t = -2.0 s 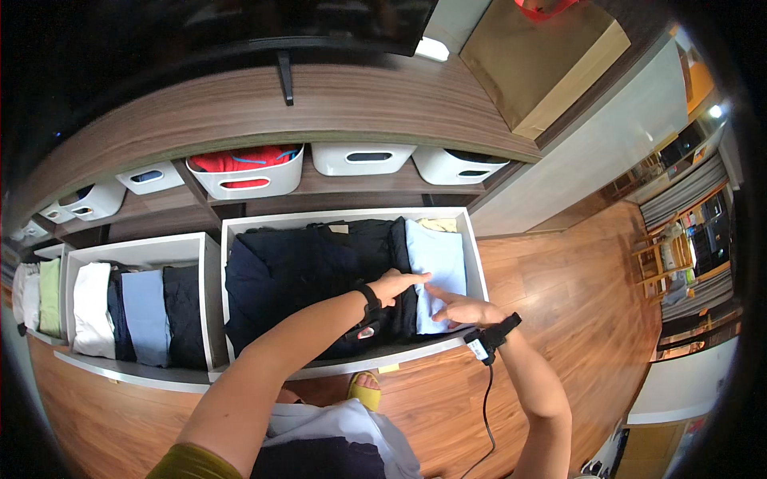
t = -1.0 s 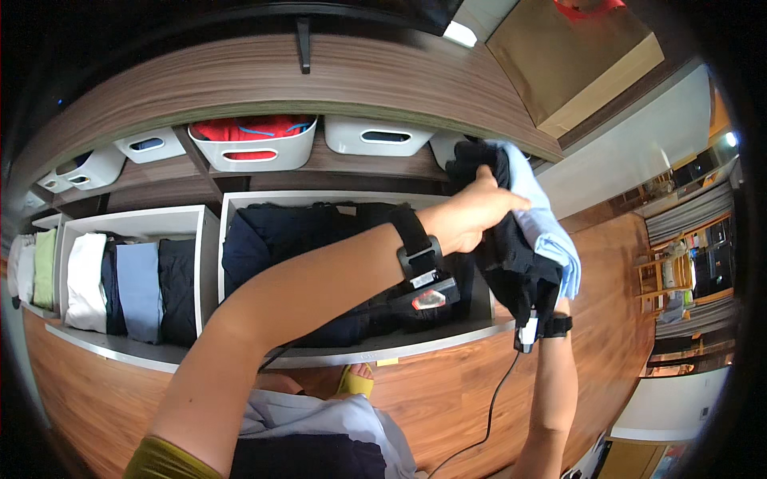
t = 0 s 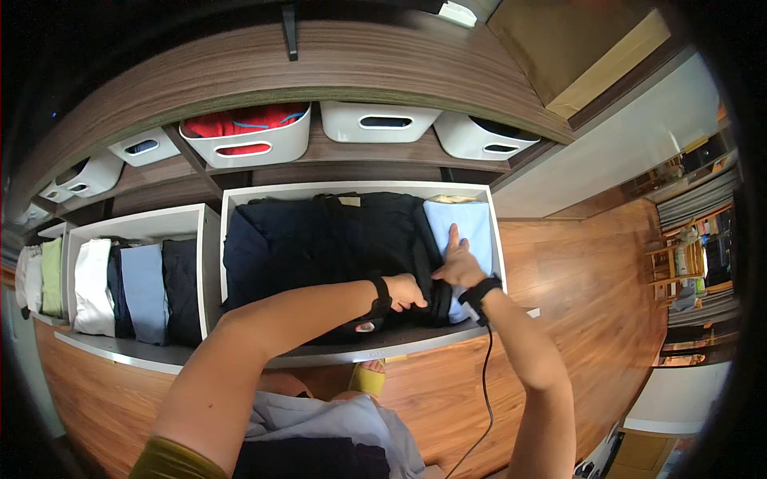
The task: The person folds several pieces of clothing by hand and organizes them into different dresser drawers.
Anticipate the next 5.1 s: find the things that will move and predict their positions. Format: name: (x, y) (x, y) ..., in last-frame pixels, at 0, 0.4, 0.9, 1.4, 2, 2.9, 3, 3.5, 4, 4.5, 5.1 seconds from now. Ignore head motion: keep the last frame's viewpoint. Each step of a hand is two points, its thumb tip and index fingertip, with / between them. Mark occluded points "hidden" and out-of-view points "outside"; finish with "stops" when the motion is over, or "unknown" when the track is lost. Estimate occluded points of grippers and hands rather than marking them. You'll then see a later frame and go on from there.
light blue folded garment: (463, 245) (477, 231) (477, 234) (460, 266) stops
black drawstring shorts: (419, 266) (433, 264) (420, 224) (474, 177) (487, 350) (642, 305) (669, 327) hidden outside (169, 411) (297, 346)
left hand: (424, 301)/(414, 292) (446, 288)/(434, 275) (392, 175)/(415, 190) unknown
right hand: (429, 272)/(455, 224) (474, 260)/(477, 227) (469, 270)/(479, 219) (621, 156)/(575, 65) unknown

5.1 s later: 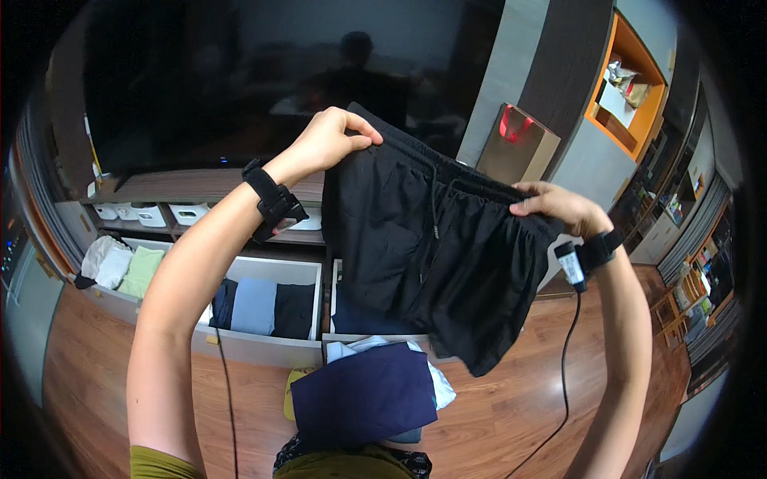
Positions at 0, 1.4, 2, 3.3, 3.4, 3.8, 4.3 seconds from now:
black drawstring shorts: (434, 239) (412, 235) (395, 301) (364, 391) (361, 389) (358, 380) (396, 237)
left hand: (369, 138)/(376, 136) (398, 142)/(399, 135) (327, 350)/(345, 300) (309, 423)/(314, 420) (307, 420)/(306, 418) (296, 394)/(291, 392) (349, 249)/(350, 247)
right hand: (511, 208)/(504, 197) (484, 179)/(475, 143) (488, 354)/(482, 305) (419, 402)/(440, 392) (417, 404)/(435, 401) (425, 382)/(419, 372) (456, 245)/(453, 234)

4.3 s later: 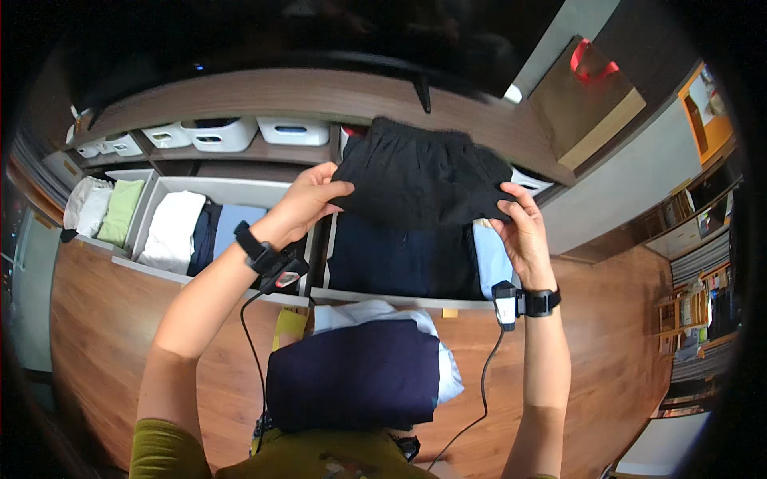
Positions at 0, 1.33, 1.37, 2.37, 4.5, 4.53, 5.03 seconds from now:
black drawstring shorts: (422, 177) (385, 247) stops
dark purple folded garment: (354, 374) (385, 400) (384, 403) (436, 353) (467, 260) stops
pale blue-white folded garment: (378, 315) (378, 315) (378, 315) (378, 315) (374, 362) stops
left hand: (351, 186)/(352, 183) (325, 418)/(334, 405) (326, 424)/(336, 407) (456, 328)/(460, 318) (348, 412)/(342, 365) (354, 417)/(352, 369) (383, 408)/(372, 361)
right hand: (503, 202)/(501, 185) (418, 386)/(433, 369) (420, 389)/(434, 376) (503, 370)/(442, 347) (442, 343)/(450, 326) (442, 339)/(448, 321) (438, 333)/(438, 305)

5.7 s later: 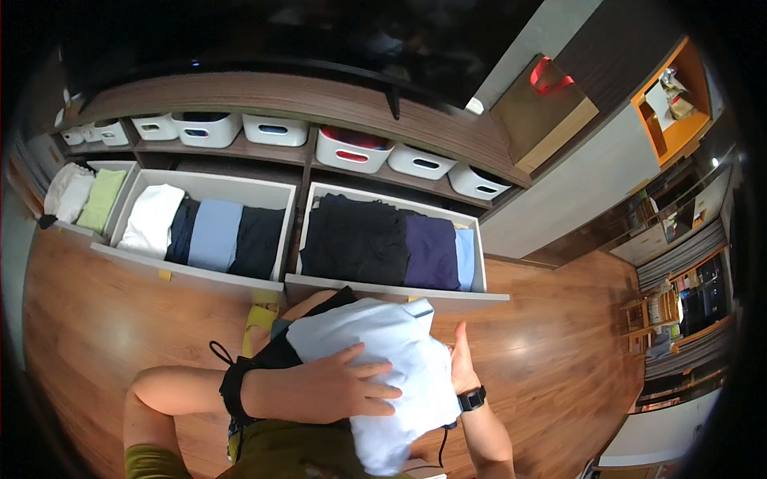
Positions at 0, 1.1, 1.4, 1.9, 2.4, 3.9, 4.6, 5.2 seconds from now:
pale blue-white folded garment: (389, 365) (430, 252) (430, 251) (440, 252) (458, 247) stops
black folded garment: (294, 335) (333, 331) (327, 335) (330, 342) (329, 347) (458, 225) (424, 257) (424, 257)
slate blue folded garment: (380, 396) (380, 396) (380, 396) (380, 396) (380, 396) (380, 396) (325, 373) (322, 364)
left hand: (350, 398)/(397, 404) (283, 318)/(290, 296) (276, 332)/(282, 310) (291, 349)/(281, 328) (291, 368)/(291, 330) (440, 242)/(423, 213) (278, 343)/(264, 314) (301, 352)/(293, 319)
right hand: (444, 342)/(407, 337) (447, 276)/(457, 268) (456, 261)/(462, 271) (449, 290)/(448, 288) (369, 326)/(369, 308) (486, 233)/(484, 229) (416, 273)/(417, 262) (356, 349)/(359, 333)

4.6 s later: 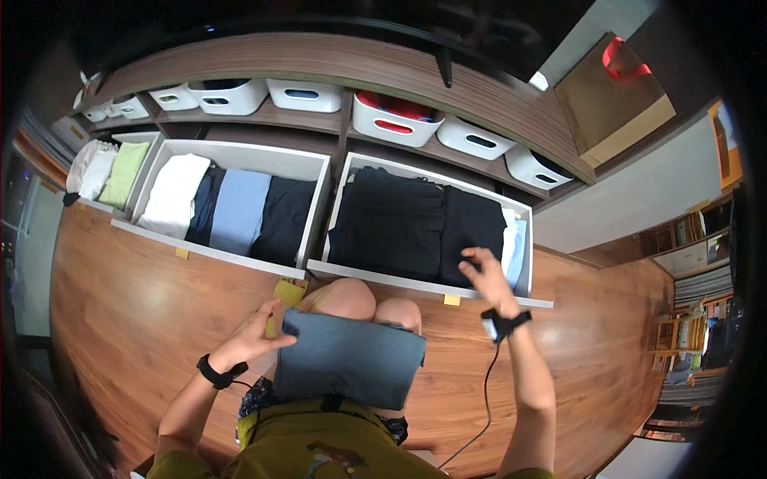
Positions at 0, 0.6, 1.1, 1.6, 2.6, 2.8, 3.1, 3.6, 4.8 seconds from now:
slate blue folded garment: (349, 359) (348, 354) (530, 230) (497, 237) (504, 246) (502, 244) (501, 248) (491, 242) (487, 232)
left hand: (295, 336)/(285, 302) (317, 353)/(313, 316) (554, 193)/(550, 171) (466, 256)/(490, 235) (491, 248)/(511, 222) (492, 262)/(512, 238) (483, 258)/(504, 258) (476, 225)/(496, 241) (481, 280)/(501, 245)
right hand: (460, 268)/(462, 255) (380, 353)/(386, 335) (568, 259)/(573, 257) (524, 291)/(537, 282) (473, 355)/(480, 348) (472, 353)/(477, 347) (475, 347)/(481, 340) (464, 348)/(470, 342) (444, 315)/(457, 298)

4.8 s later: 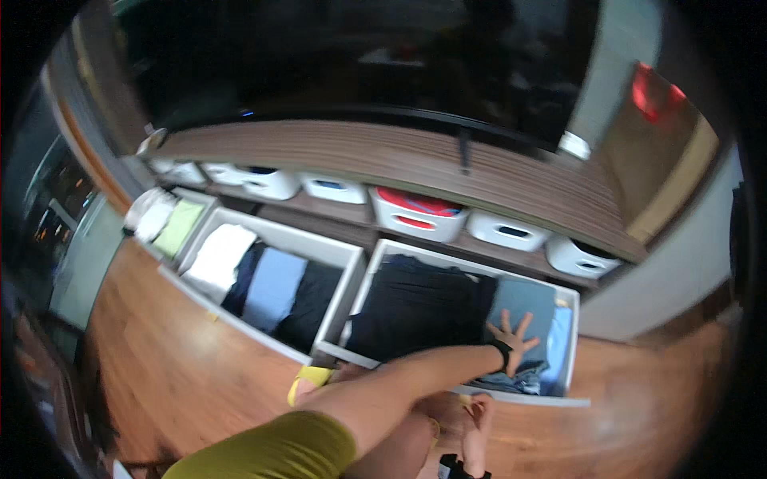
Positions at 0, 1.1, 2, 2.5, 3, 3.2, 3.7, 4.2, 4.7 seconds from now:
slate blue folded garment: (521, 323) (525, 275) hidden hidden hidden hidden hidden hidden hidden
grey drawer with yellow knob: (461, 326) (475, 284) (457, 281) (457, 281) (457, 281) (457, 281) hidden hidden hidden
grey drawer with yellow knob: (266, 287) (266, 287) (251, 286) (252, 274) (286, 249) (285, 243) (229, 243) stops
left hand: (509, 376)/(536, 338) (264, 441)/(267, 410) outside/(219, 454) (194, 473)/(175, 446) (180, 444)/(154, 414) (163, 424)/(138, 397) (132, 370)/(115, 345) (110, 335)/(104, 319) (93, 296)/(93, 284)
right hand: (458, 413)/(475, 397) (462, 295)/(473, 278) (303, 340)/(302, 325) (309, 311)/(308, 310) (325, 260)/(331, 261) (308, 276)/(314, 272) (163, 230)/(168, 222) (141, 233)/(135, 213) (132, 184)/(132, 178)

